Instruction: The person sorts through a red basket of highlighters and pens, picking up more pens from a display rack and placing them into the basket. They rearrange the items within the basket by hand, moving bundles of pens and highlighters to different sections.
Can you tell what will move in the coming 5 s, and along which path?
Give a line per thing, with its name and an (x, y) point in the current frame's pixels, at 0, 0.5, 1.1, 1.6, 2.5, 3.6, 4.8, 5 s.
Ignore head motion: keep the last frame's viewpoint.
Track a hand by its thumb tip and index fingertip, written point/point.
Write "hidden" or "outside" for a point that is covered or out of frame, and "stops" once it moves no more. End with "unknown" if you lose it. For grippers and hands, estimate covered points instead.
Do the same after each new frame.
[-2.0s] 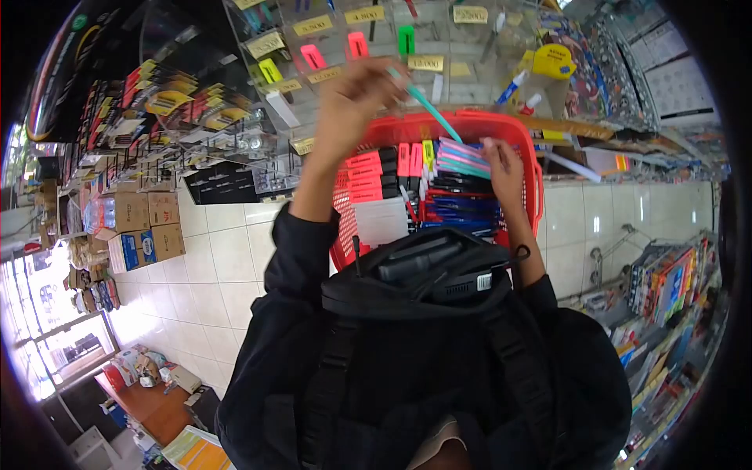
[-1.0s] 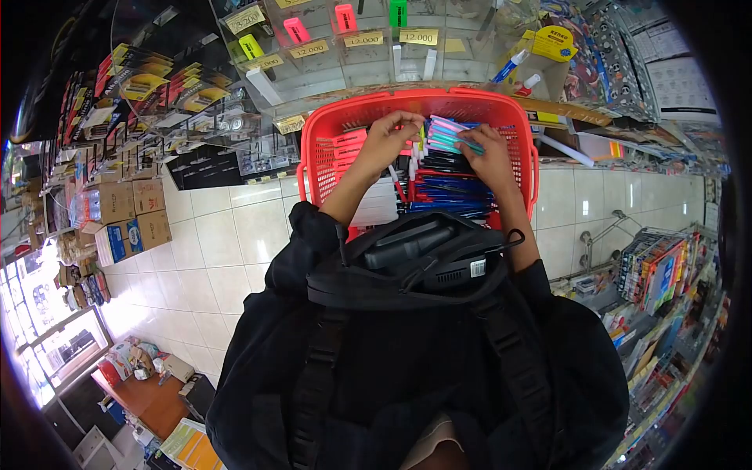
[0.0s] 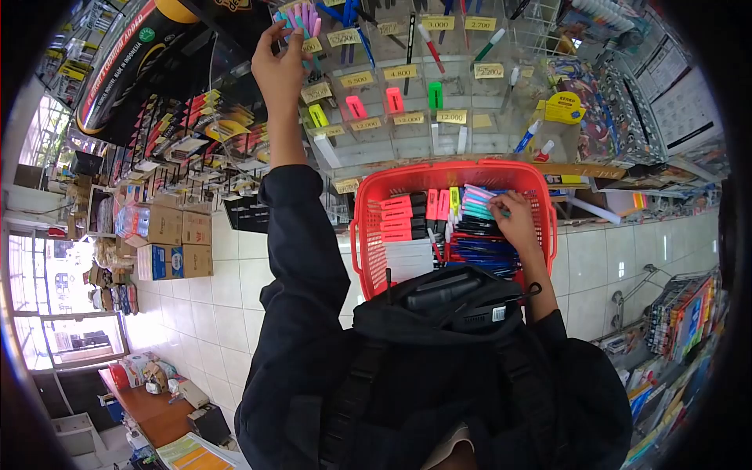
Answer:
teal pen: (283, 26) (276, 18) (486, 202) (484, 193) hidden hidden hidden hidden
left hand: (302, 30)/(293, 25) (249, 4)/(245, 6) (469, 193)/(471, 186) (463, 203)/(460, 184) (457, 208)/(460, 184) (457, 221)/(465, 200) stops
right hand: (491, 207)/(493, 204) (496, 204)/(497, 198) (489, 204)/(488, 193) (493, 201)/(494, 185) (475, 231)/(478, 190) (482, 239)/(483, 196) (493, 229)/(478, 198) (493, 222)/(481, 199)

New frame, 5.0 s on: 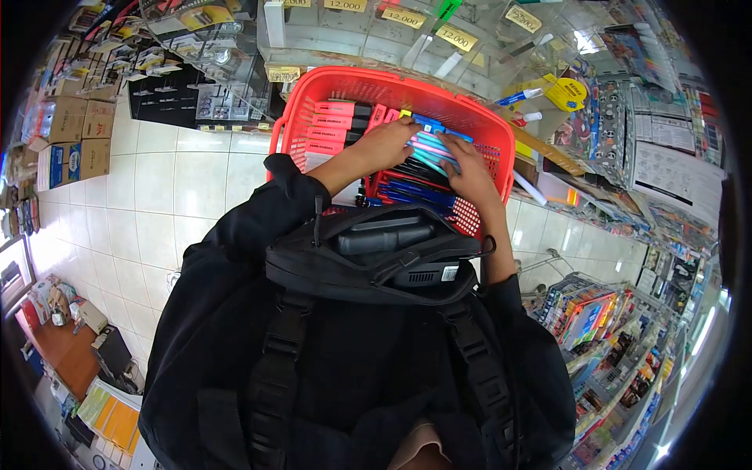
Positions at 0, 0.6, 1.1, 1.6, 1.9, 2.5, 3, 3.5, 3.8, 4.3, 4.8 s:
pink pen: hidden hidden hidden hidden hidden hidden hidden (468, 117) (439, 147) (439, 139) hidden
left hand: (410, 153)/(421, 124) (413, 159)/(414, 127) (417, 166)/(436, 142) (422, 167)/(437, 147) (429, 141)/(436, 121) unknown
right hand: (444, 164)/(439, 135) (463, 154)/(463, 139) (457, 143)/(451, 133) (452, 147)/(445, 136) (460, 138)/(454, 127) (465, 152)/(472, 135) (465, 155)/(472, 140) (486, 148)/(471, 140) (448, 155)/(441, 150) (460, 159)/(458, 144) (454, 157)/(458, 142)

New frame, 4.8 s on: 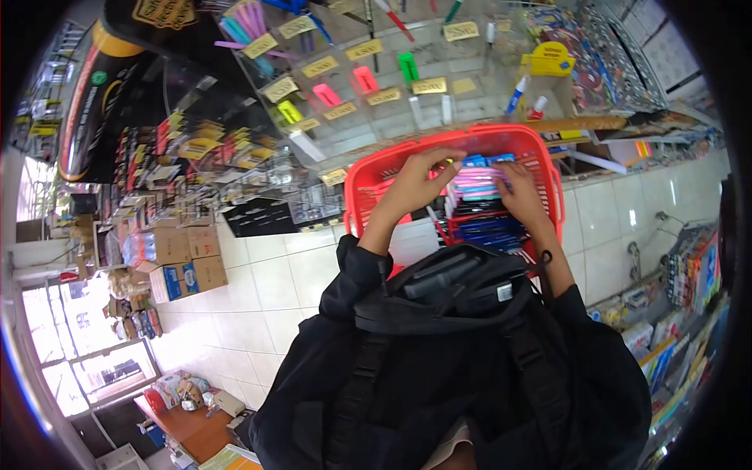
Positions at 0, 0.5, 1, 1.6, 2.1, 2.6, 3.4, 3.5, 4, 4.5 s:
lilac pen: (237, 47) (238, 45) (221, 31) (488, 165) (478, 172) hidden hidden hidden hidden hidden
light blue pen: hidden hidden hidden (236, 34) (236, 34) (236, 34) (234, 28) (236, 28) (220, 34) (486, 166)
left hand: (455, 165)/(459, 154) (238, 42)/(213, 38) (178, 32)/(171, 36) (468, 160)/(467, 154) (458, 175)/(464, 167) (469, 169)/(472, 161) (233, 25)/(222, 18) (232, 24)/(220, 18) (200, 18)/(189, 18) (466, 162)/(465, 154)
right hand: (498, 180)/(496, 166) (502, 177)/(498, 163) (504, 176)/(500, 163) (493, 176)/(495, 163) (498, 179)/(494, 171) (499, 178)/(495, 168) (503, 178)/(498, 169) (503, 178)/(498, 169) (503, 177)/(499, 168) (518, 160)/(511, 148)

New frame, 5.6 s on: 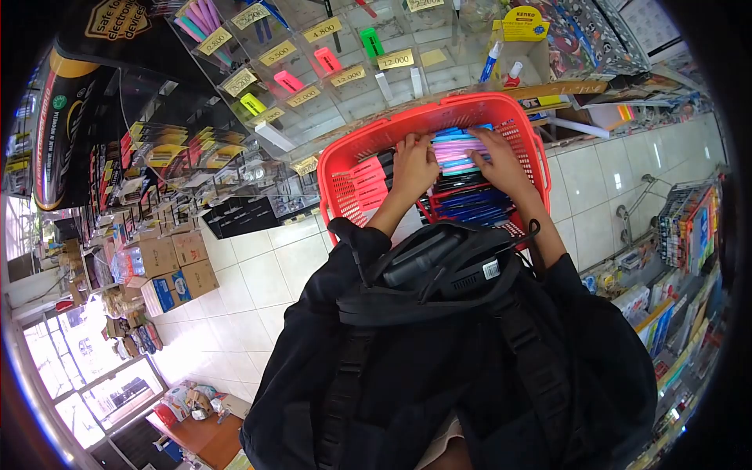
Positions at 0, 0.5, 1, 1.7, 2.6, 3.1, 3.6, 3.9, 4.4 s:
left hand: (428, 154)/(430, 135) (410, 126)/(431, 131) unknown
right hand: (471, 153)/(471, 130) (471, 152)/(473, 129) (468, 154)/(470, 130) (478, 174)/(463, 135) (476, 169)/(464, 134) (473, 176)/(461, 139) stops

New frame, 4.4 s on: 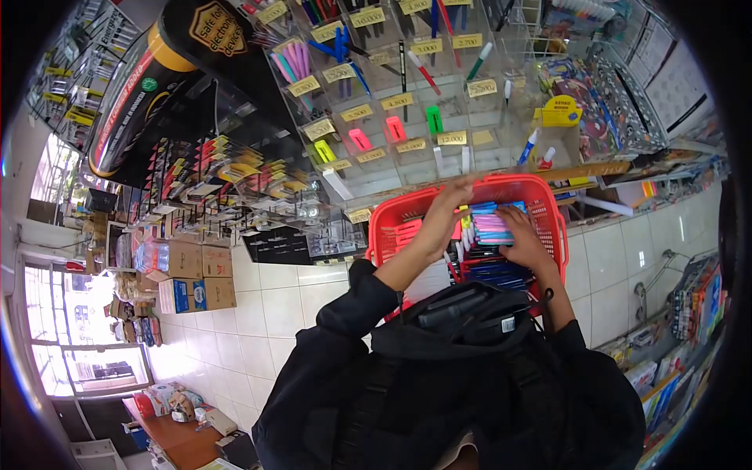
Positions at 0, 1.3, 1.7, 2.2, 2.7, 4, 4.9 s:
turquoise pen: hidden (419, 91) (505, 206) (500, 208) hidden hidden hidden
left hand: (468, 187)/(474, 180) (389, 111)/(370, 102) (476, 214)/(473, 208) (469, 218)/(478, 208) (469, 222)/(484, 209) (369, 105)/(377, 92) (272, 57)/(256, 54)
right hand: (503, 251)/(497, 212) (509, 220)/(516, 193) (517, 213)/(527, 189) (519, 216)/(521, 192) (507, 223)/(508, 208) stops

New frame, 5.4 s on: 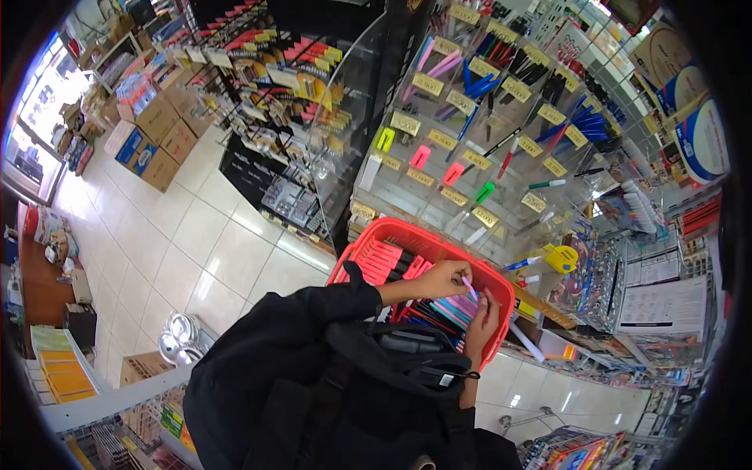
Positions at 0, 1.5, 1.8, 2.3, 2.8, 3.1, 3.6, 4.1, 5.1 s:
lilac pen: (471, 289) (453, 293) hidden hidden hidden hidden hidden hidden hidden
lilac pen: hidden hidden hidden (444, 74) (450, 61) (450, 58) (480, 232) (457, 288) (454, 292)
left hand: (467, 291)/(469, 282) (435, 287)/(445, 281) (435, 275)/(450, 271) (473, 150)/(477, 141) (449, 69)/(444, 56) (452, 63)/(443, 54) (479, 225)/(474, 218) (451, 286)/(453, 281) (436, 284)/(444, 283)
right hand: (482, 300)/(489, 290) (460, 304)/(462, 294) (460, 302)/(467, 289) (455, 301)/(467, 289) (457, 301)/(469, 289) (458, 301)/(469, 289) (477, 298)/(486, 287) (462, 299)/(464, 292) (459, 301)/(465, 296)

